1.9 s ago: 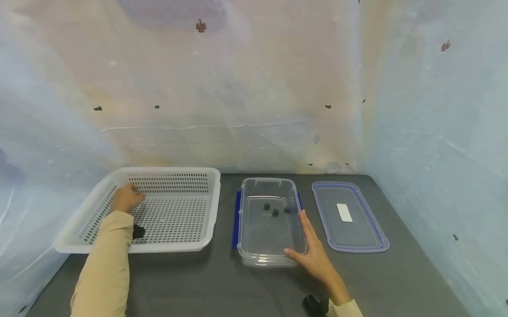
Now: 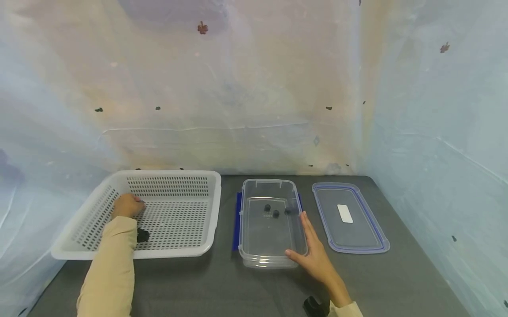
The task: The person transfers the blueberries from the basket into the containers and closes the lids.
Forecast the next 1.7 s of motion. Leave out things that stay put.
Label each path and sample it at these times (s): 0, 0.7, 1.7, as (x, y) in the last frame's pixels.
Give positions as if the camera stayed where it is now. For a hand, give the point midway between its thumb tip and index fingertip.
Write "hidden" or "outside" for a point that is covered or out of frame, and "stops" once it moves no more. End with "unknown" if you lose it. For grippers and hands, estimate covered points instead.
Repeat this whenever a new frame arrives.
blueberry: hidden (150, 184) (196, 169)
left hand: (135, 207) (145, 183) (191, 171)

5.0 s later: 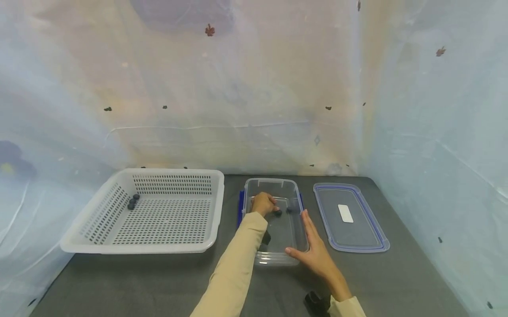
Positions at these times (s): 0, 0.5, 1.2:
left hand: (274, 207) (278, 196) (274, 178)

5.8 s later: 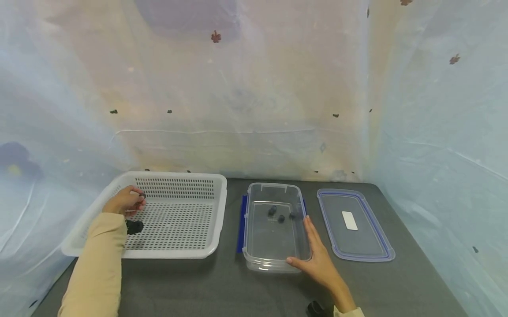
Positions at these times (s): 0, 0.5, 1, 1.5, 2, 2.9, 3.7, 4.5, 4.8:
blueberry: (143, 195) (154, 176) (184, 168) (227, 171) (267, 182) (284, 196) hidden (279, 211) (279, 211)
left hand: (138, 197) (151, 175) (180, 168) (224, 173) (264, 184) (281, 200) (279, 212) (286, 197) (285, 184)

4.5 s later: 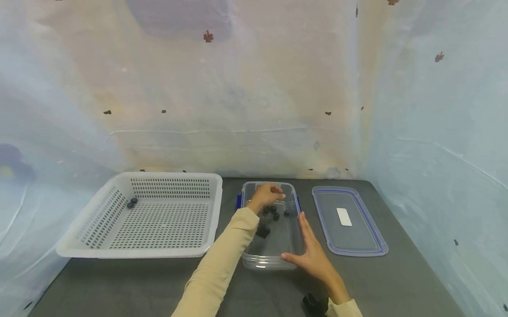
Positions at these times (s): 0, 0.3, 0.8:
left hand: (281, 195) (279, 182) unknown

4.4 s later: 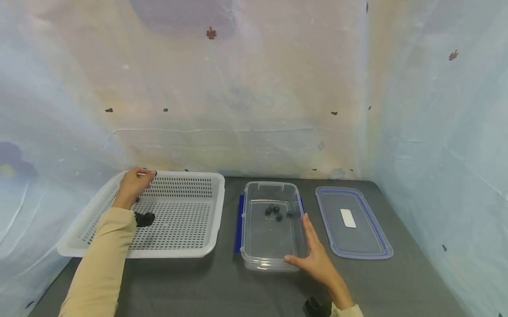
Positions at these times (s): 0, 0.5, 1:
blueberry: (155, 173) (171, 159) (204, 158)
left hand: (149, 172) (164, 158) (196, 158)

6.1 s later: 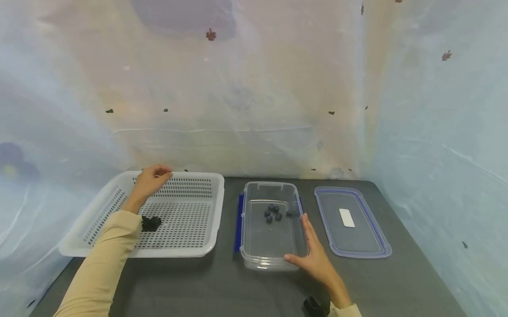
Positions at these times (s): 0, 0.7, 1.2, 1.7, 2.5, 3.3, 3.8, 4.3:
blueberry: hidden (136, 200) hidden hidden hidden hidden hidden (151, 186)

